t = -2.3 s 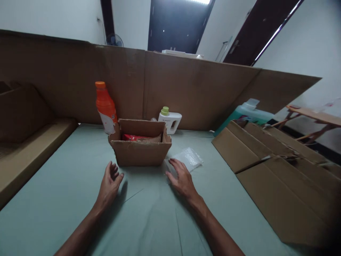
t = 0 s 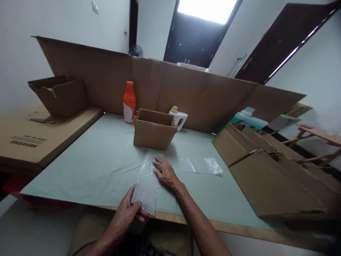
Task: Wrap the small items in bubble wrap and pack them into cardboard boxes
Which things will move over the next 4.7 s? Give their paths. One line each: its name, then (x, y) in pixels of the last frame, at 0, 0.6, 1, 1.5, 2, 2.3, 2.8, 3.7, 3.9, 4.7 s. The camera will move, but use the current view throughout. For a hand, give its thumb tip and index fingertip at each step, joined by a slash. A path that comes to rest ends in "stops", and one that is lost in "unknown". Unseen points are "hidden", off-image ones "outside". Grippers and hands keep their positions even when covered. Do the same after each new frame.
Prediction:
bubble wrap strip: (149, 183) (151, 180) (154, 177) (153, 174) (145, 179) (145, 178) (144, 179) (145, 179) (146, 179) (143, 175)
bubble wrap strip: (201, 166) (201, 166) (203, 166) (150, 189) (143, 186) (143, 185) (143, 182) (144, 182) (144, 182) (143, 178)
left hand: (145, 200)/(134, 185) (147, 182)/(151, 175) (149, 177)/(149, 173) (151, 173)/(149, 161) (141, 175)/(143, 166) (137, 176)/(139, 168) (135, 179)/(142, 172) (136, 180)/(142, 174) (136, 179)/(143, 173) (124, 186)/(138, 183)
right hand: (155, 170)/(152, 163) (168, 169)/(165, 162) (194, 165)/(189, 163) (159, 201)/(156, 187) (153, 193)/(150, 186) (162, 178)/(159, 174) (158, 154)/(156, 154) (151, 167)/(151, 168) (153, 169)/(152, 166) (146, 206)/(139, 201)

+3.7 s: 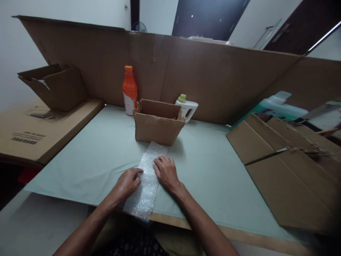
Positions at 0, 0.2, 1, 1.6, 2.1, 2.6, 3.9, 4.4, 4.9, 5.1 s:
bubble wrap strip: (146, 181) (146, 182) (144, 178) (145, 167) (143, 162) (143, 168) (145, 170) (145, 173) (146, 167) (141, 176)
bubble wrap strip: (146, 181) (146, 182) (144, 178) (145, 167) (143, 162) (143, 168) (145, 170) (145, 173) (145, 167) (141, 176)
left hand: (138, 178)/(144, 171) (138, 178)/(145, 171) (125, 185)/(140, 182) (135, 185)/(134, 188) (161, 195)/(163, 178) (175, 216)/(176, 194) (137, 187)/(143, 179) (136, 190)/(142, 181) (135, 172)/(133, 161) (139, 181)/(142, 174)
right hand: (155, 165)/(154, 165) (157, 167)/(156, 164) (148, 208)/(140, 202) (150, 196)/(149, 176) (148, 184)/(145, 180) (149, 184)/(143, 177) (151, 187)/(146, 180) (151, 189)/(146, 185) (151, 177)/(148, 170) (148, 180)/(145, 175)

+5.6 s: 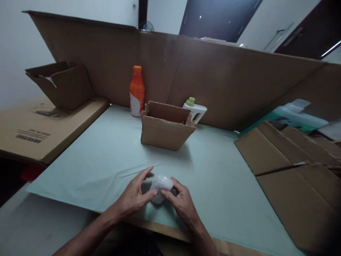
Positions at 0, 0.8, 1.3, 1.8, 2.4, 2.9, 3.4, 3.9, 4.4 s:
open cardboard box with red packets: (166, 127) (168, 125) (168, 126) (167, 122) (169, 126) (137, 136) (201, 163) (244, 151) (257, 152)
bubble wrap strip: (161, 188) (197, 120) (167, 128) (163, 126) (152, 132) (141, 138) (141, 138) hidden hidden
bubble wrap strip: (161, 188) (197, 120) (167, 128) (163, 126) (152, 132) (141, 138) (141, 138) hidden hidden
left hand: (155, 190)/(154, 168) (152, 134)/(157, 132) (152, 137)/(157, 134) (150, 131)/(155, 125) (152, 132)/(144, 120) (123, 147)/(118, 141) (174, 160)/(173, 148) (218, 145)/(217, 132) (234, 161)/(229, 146)
right hand: (161, 189)/(161, 187) (201, 127)/(206, 118) (174, 128)/(168, 128) (171, 125)/(161, 123) (181, 138)/(182, 132) (159, 155)/(158, 150) (213, 186)/(213, 185) (241, 172)/(264, 169) (241, 173)/(260, 170)

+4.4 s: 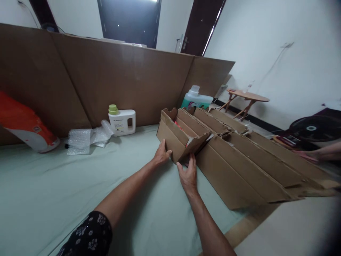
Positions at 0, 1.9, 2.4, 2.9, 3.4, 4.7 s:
open cardboard box with white and red packet: hidden outside (51, 190) (76, 176) (76, 176) (85, 172)
right hand: (177, 161)/(188, 151) (54, 223)/(52, 204) (89, 199)/(91, 183) (115, 137)/(109, 133) (114, 137)/(111, 138) (106, 185)/(113, 173)

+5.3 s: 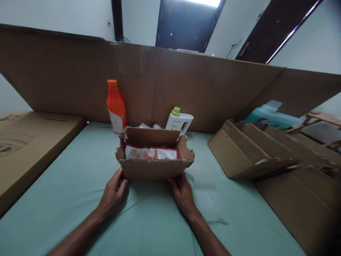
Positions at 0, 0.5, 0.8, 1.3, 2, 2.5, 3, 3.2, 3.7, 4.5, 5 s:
open cardboard box with white and red packet: (153, 156) (153, 157) (153, 157) (153, 157) (157, 145) stops
bubble wrap strip: (208, 196) (208, 196) (198, 188) (160, 242) (161, 241) (162, 251) (158, 224) (158, 224) (155, 218) (155, 218) (154, 215)
left hand: (127, 177)/(127, 166) (123, 178)/(121, 161) (119, 177)/(119, 164) (131, 238)/(133, 217) (134, 160)/(133, 147) (150, 244)/(157, 225) (133, 252)/(141, 236) (130, 255)/(138, 240) outside/(143, 240) (139, 241)/(140, 227) (139, 241)/(141, 219)
right hand: (170, 176)/(172, 167) (186, 196)/(187, 178) (211, 222)/(201, 211) outside (172, 161)/(171, 154) (173, 196)/(171, 197) (176, 202)/(167, 191) outside/(169, 252) outside (168, 244)/(167, 220) outside/(153, 246)

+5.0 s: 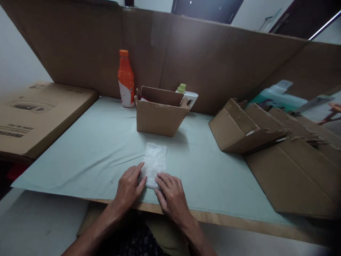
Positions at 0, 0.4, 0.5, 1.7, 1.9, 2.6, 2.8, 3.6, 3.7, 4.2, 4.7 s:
open cardboard box with white and red packet: (161, 114) (161, 114) (161, 114) (161, 114) (161, 114) (164, 112) (163, 113) (162, 109) (163, 110) (159, 123) (156, 151)
bubble wrap strip: (155, 165) (154, 170) (154, 170) (154, 172) (147, 183) (171, 183) (190, 164) (168, 142) (165, 139) (155, 130) (155, 130)
left hand: (143, 177)/(145, 164) (144, 181)/(149, 177) (144, 179)/(149, 174) (139, 176)/(136, 165) (144, 182)/(140, 168) (151, 110)/(155, 104) (150, 118)/(155, 118) (147, 110)/(146, 97) (142, 113)/(131, 96) (138, 134)/(135, 131) (132, 164)/(128, 160)
right hand: (158, 188)/(153, 179) (159, 181)/(156, 178) (161, 182)/(158, 176) (161, 179)/(158, 175) (156, 186)/(153, 181) (176, 181)/(173, 183) (196, 166)/(194, 168) (175, 102)/(173, 102) (200, 104)/(197, 104) (171, 138)/(174, 132) (177, 167)/(185, 149)

